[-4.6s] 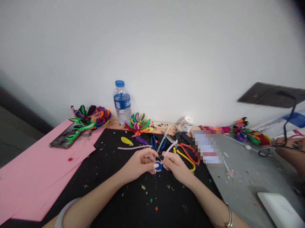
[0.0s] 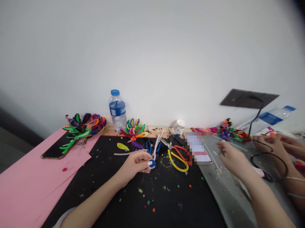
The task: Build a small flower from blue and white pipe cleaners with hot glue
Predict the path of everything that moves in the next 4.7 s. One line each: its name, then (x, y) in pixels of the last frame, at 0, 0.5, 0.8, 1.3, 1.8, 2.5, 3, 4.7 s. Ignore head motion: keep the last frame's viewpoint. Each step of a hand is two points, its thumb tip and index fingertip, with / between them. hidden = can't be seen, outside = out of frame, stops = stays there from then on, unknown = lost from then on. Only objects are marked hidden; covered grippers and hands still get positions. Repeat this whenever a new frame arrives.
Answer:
blue and white pipe cleaner flower: (152, 163) (151, 162) (150, 160) (149, 157) (149, 159) stops
pink hot glue gun: (258, 172) (227, 165) (207, 160) (174, 153) (172, 156) stops
left hand: (152, 163)/(152, 159) (150, 161)/(150, 159) (149, 159)/(149, 157) (147, 156)/(147, 153) (148, 158)/(148, 155) stops

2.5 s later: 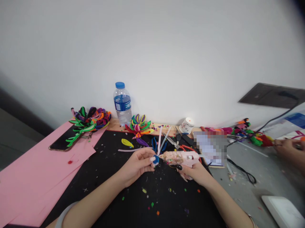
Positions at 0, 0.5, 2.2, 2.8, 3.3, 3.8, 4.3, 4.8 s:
blue and white pipe cleaner flower: (156, 160) (156, 160) (156, 160) (156, 160) (156, 160) (156, 160) (156, 161) (159, 170)
pink hot glue gun: (181, 158) (181, 158) (181, 158) (182, 157) (192, 150) (217, 154) (234, 157) (235, 161)
left hand: (154, 158)/(154, 156) (155, 159)/(155, 156) (155, 159)/(155, 156) (155, 159)/(155, 156) (155, 159)/(155, 156) (154, 160)/(155, 155) (155, 160)/(155, 156) (159, 168)/(159, 166)
right hand: (177, 167)/(181, 173) (177, 166)/(183, 173) (176, 165)/(183, 174) (176, 165)/(183, 173) (183, 156)/(184, 157) unknown

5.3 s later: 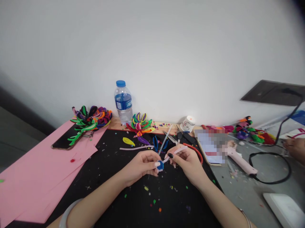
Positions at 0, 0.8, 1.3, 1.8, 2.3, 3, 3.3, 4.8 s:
blue and white pipe cleaner flower: (161, 165) (159, 162) (159, 160) (160, 163) (160, 162) (159, 159) (159, 158) (156, 155)
left hand: (161, 164)/(160, 162) (159, 161)/(159, 158) (158, 159)/(158, 157) (160, 162)/(159, 160) (160, 161)/(159, 159) (158, 159)/(158, 157) (158, 158)/(158, 155) (155, 155)/(155, 152)
right hand: (170, 154)/(170, 156) (169, 155)/(170, 157) (169, 155)/(170, 158) (170, 156)/(170, 157) (170, 156)/(171, 159) (170, 159)/(170, 163) (169, 159)/(170, 163) (167, 160)/(165, 163)

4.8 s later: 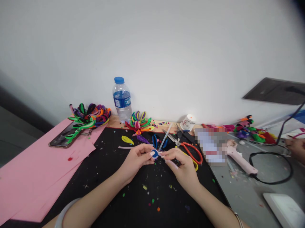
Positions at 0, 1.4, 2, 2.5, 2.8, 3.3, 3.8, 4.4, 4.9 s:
blue and white pipe cleaner flower: (155, 154) (157, 157) (157, 157) (158, 159) (158, 160) (159, 161) (159, 162) (161, 164) (162, 166)
left hand: (154, 154)/(154, 151) (156, 156)/(156, 153) (157, 157)/(157, 155) (158, 159)/(158, 158) (158, 159)/(158, 158) (159, 160)/(158, 158) (160, 161)/(159, 157) (161, 164)/(161, 161) (162, 167)/(162, 160)

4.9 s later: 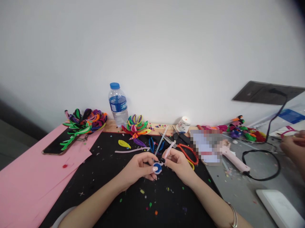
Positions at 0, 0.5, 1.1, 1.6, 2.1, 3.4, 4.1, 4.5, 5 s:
left hand: (158, 169)/(158, 162) (158, 171)/(159, 165) (159, 170)/(158, 167) (159, 173)/(159, 171) (158, 171)/(157, 169) (158, 171)/(158, 168) (158, 174)/(159, 171) (158, 171)/(158, 169) (156, 164)/(156, 161)
right hand: (162, 161)/(165, 160) (162, 161)/(165, 161) (162, 162)/(165, 162) (161, 163)/(163, 165) (161, 166)/(162, 163) (163, 161)/(163, 165) (163, 161)/(163, 167) (163, 157)/(164, 162) (165, 154)/(163, 157)

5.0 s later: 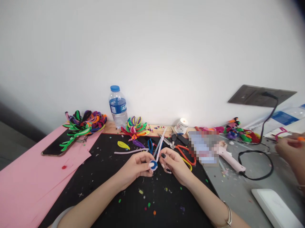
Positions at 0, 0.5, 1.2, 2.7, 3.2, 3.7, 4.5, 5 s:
blue and white pipe cleaner flower: (154, 165) (155, 168) (155, 169) (156, 174) (156, 178) (156, 177) (153, 165) (153, 163)
left hand: (154, 164)/(154, 162) (156, 168)/(156, 164) (155, 170)/(156, 161) (157, 176)/(159, 156) (157, 179)/(160, 159) (156, 177)/(159, 158) (152, 165)/(153, 148) (154, 164)/(153, 152)
right hand: (163, 154)/(161, 157) (161, 157)/(161, 159) (161, 159)/(161, 160) (161, 162)/(158, 157) (159, 161)/(163, 162) (160, 161)/(164, 163) (162, 156)/(168, 164) (159, 166)/(160, 167)

